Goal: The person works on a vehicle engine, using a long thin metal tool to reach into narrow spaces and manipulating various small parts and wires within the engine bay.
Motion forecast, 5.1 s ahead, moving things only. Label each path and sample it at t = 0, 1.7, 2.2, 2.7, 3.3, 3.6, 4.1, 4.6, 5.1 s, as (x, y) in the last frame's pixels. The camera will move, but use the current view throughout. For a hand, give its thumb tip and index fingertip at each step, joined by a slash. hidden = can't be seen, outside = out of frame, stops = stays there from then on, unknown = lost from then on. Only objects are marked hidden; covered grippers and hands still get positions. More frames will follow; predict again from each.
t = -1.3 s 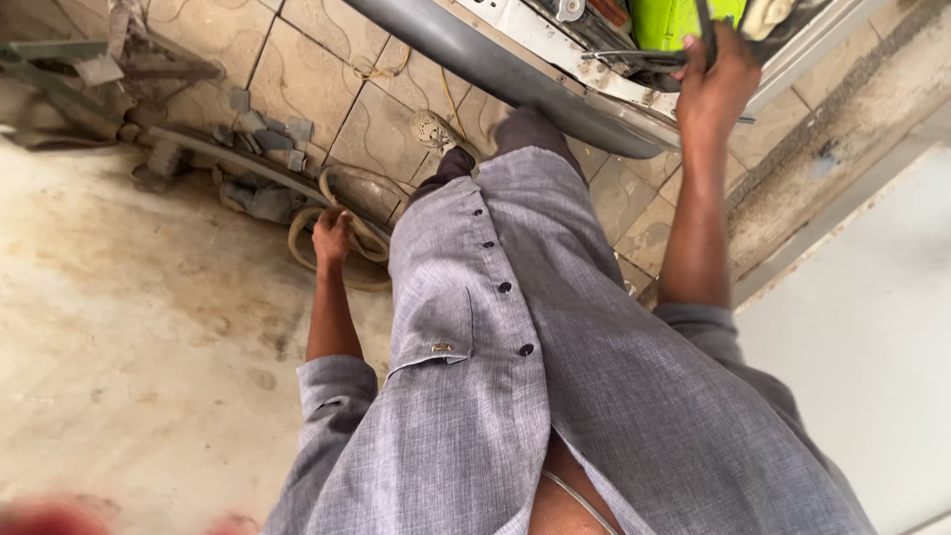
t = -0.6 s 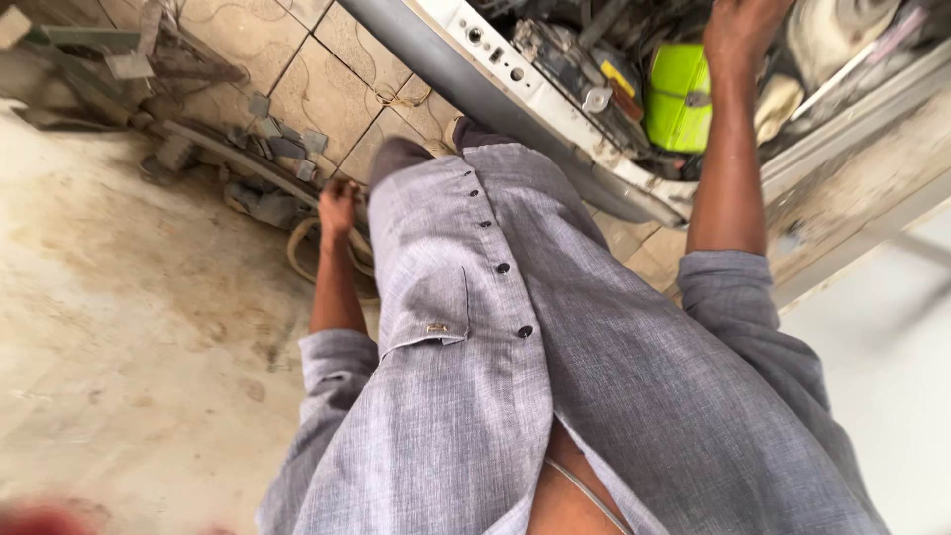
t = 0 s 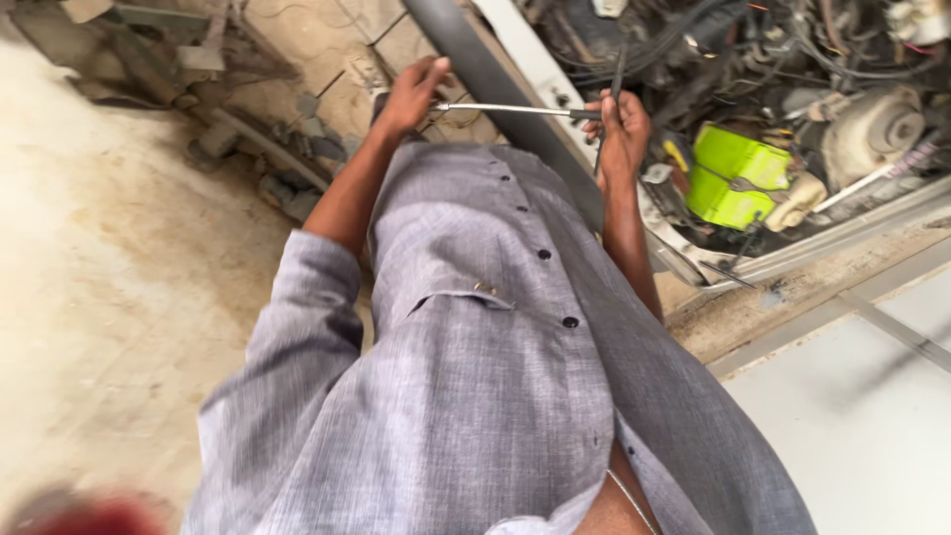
T-handle socket wrench with silver shaft: (528, 110) outside outside outside outside stops
dark T-handle socket wrench: hidden hidden outside outside outside outside (251, 61) (275, 75) (317, 83)
left hand: (440, 62)/(445, 70) outside outside outside outside outside (223, 63)/(226, 54) (249, 78)/(257, 66) (278, 77)/(280, 68)
right hand: (608, 95)/(602, 93) outside outside outside unknown

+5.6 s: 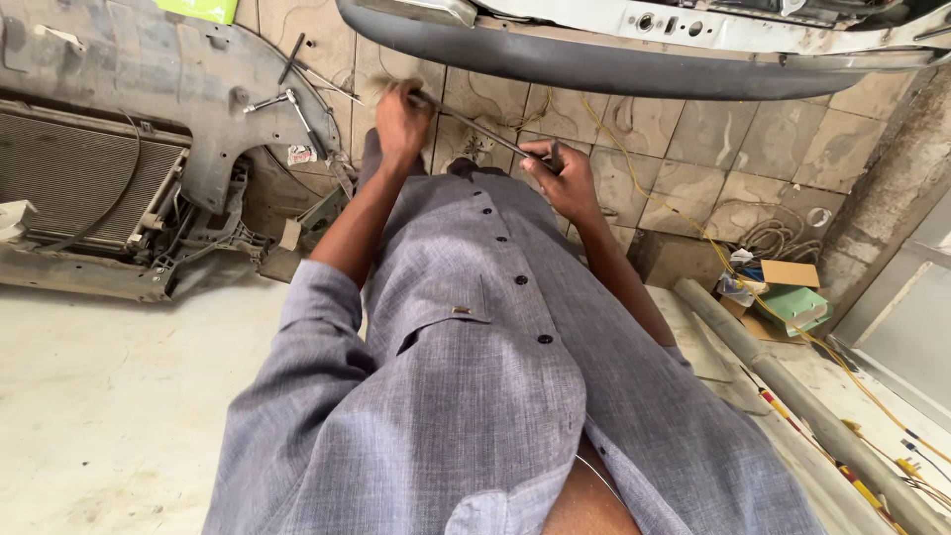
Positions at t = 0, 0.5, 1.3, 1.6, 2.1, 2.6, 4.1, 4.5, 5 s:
dark T-handle socket wrench: (483, 131) (516, 46) outside outside outside outside outside outside outside
left hand: (423, 101)/(419, 82) (482, 8)/outside outside outside outside outside outside (454, 24)/(459, 16) (477, 15)/outside
right hand: (526, 162)/(523, 146) (532, 90)/(529, 81) (526, 4)/outside outside outside outside outside outside outside

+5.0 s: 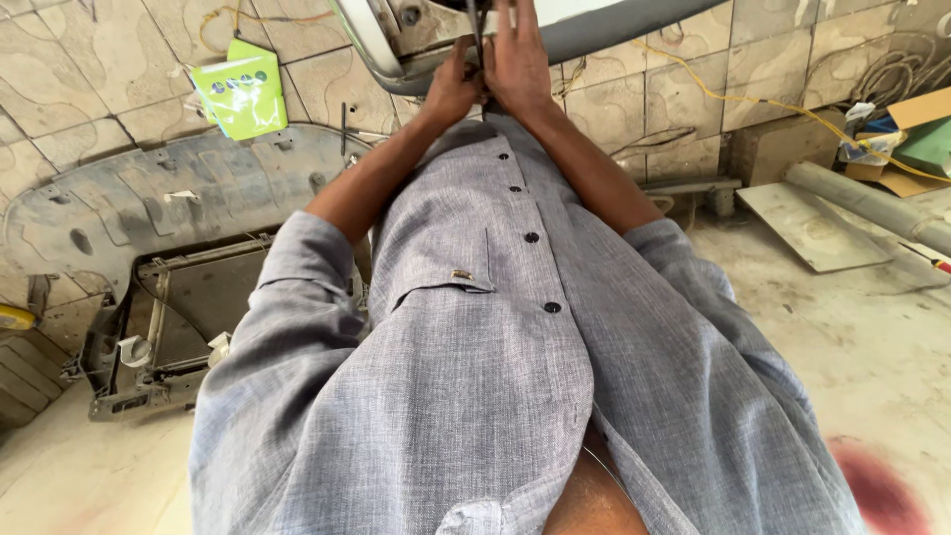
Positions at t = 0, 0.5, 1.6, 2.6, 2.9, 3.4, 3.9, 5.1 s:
dark T-handle socket wrench: (478, 42) (473, 40) (480, 33) (485, 43) (487, 34) (484, 24) (499, 12) (500, 11)
left hand: (485, 76)/(472, 33) (468, 79)/(462, 70) (475, 38)/(468, 16) (488, 45)/outside (491, 43)/(465, 49) outside/(471, 37) (488, 27)/(485, 1) (480, 22)/(483, 9)
right hand: (488, 37)/outside (485, 61)/(470, 40) (497, 34)/(512, 8) (493, 27)/(487, 16) (494, 45)/(499, 20) (502, 36)/(491, 13) (510, 2)/outside (505, 20)/outside

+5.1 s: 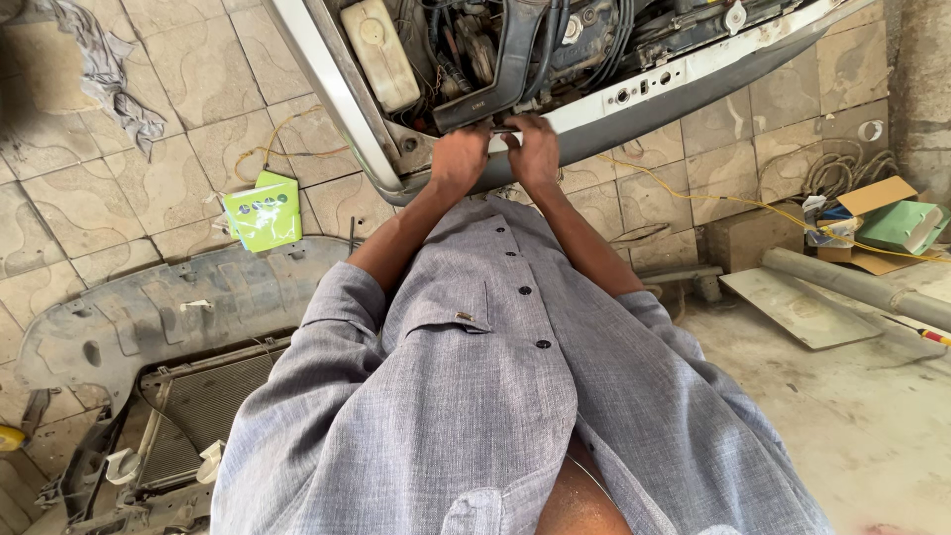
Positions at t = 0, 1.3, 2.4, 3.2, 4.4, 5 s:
left hand: (485, 138)/(487, 128) (492, 145)/(494, 135) (485, 137)/(491, 102) (494, 144)/(481, 145) (495, 146)/(468, 101) (489, 153)/(482, 158)
right hand: (505, 135)/(507, 115) (506, 146)/(508, 133) (513, 130)/(536, 103) (506, 138)/(521, 110) (494, 137)/(499, 122) (512, 139)/(507, 117)

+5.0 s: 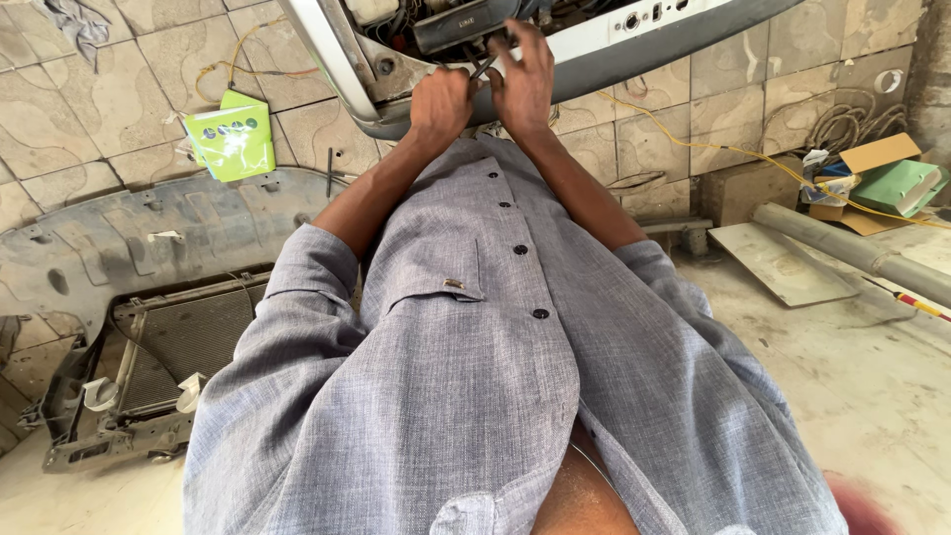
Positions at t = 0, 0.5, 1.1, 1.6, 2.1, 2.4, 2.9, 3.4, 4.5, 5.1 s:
dark T-handle socket wrench: (481, 70) (460, 59) (480, 64) (472, 77) (473, 67) (477, 57) (482, 59) (472, 56) (479, 61) (451, 111)
left hand: (472, 87)/(463, 92) (473, 70)/(448, 42) (460, 69)/(447, 22) (458, 66)/(463, 46) (466, 62)/(460, 50) (478, 72)/(462, 31) (474, 71)/(470, 54) (473, 56)/(478, 38) (480, 85)/(485, 72) (451, 130)/(447, 118)
right hand: (498, 70)/(492, 43) (482, 86)/(469, 48) (492, 64)/(506, 30) (481, 88)/(470, 59) (499, 71)/(489, 56) (490, 68)/(486, 45) (489, 67)/(504, 38) (480, 90)/(478, 47) (481, 68)/(481, 54) (481, 85)/(471, 77)

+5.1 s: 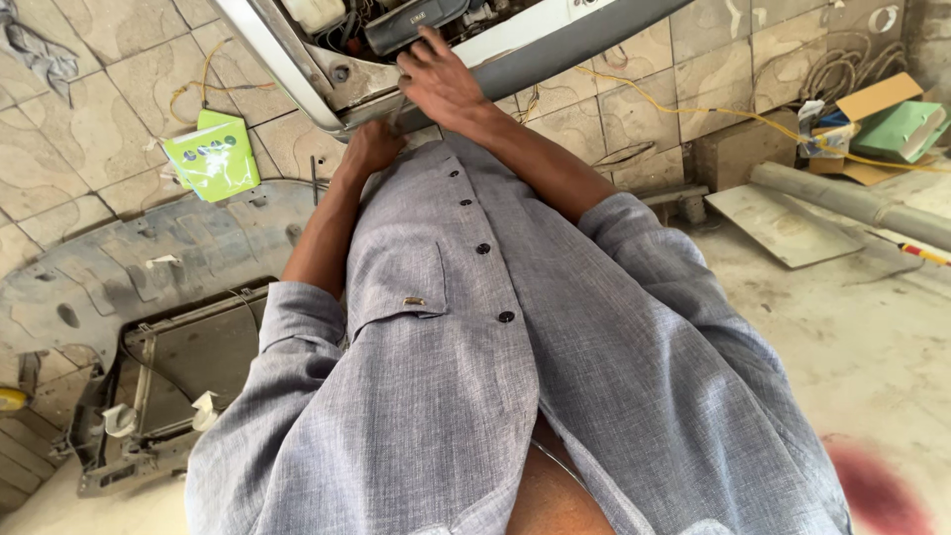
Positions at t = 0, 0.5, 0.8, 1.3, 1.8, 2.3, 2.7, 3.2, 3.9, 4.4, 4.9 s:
dark T-handle socket wrench: (398, 113) (396, 101) (408, 86) (473, 24) (501, 11) outside outside stops
left hand: (401, 133)/(396, 120) (411, 118)/(397, 85) (441, 87)/(437, 50) (509, 43)/(513, 51) (481, 19)/(456, 10) (492, 25)/(481, 5) (491, 20)/(478, 3) (488, 15)/outside (474, 6)/outside outside outside
right hand: (421, 86)/(409, 79) (413, 93)/(398, 69) (415, 113)/(408, 94) (520, 67)/(509, 25) (551, 7)/outside outside outside outside outside outside outside

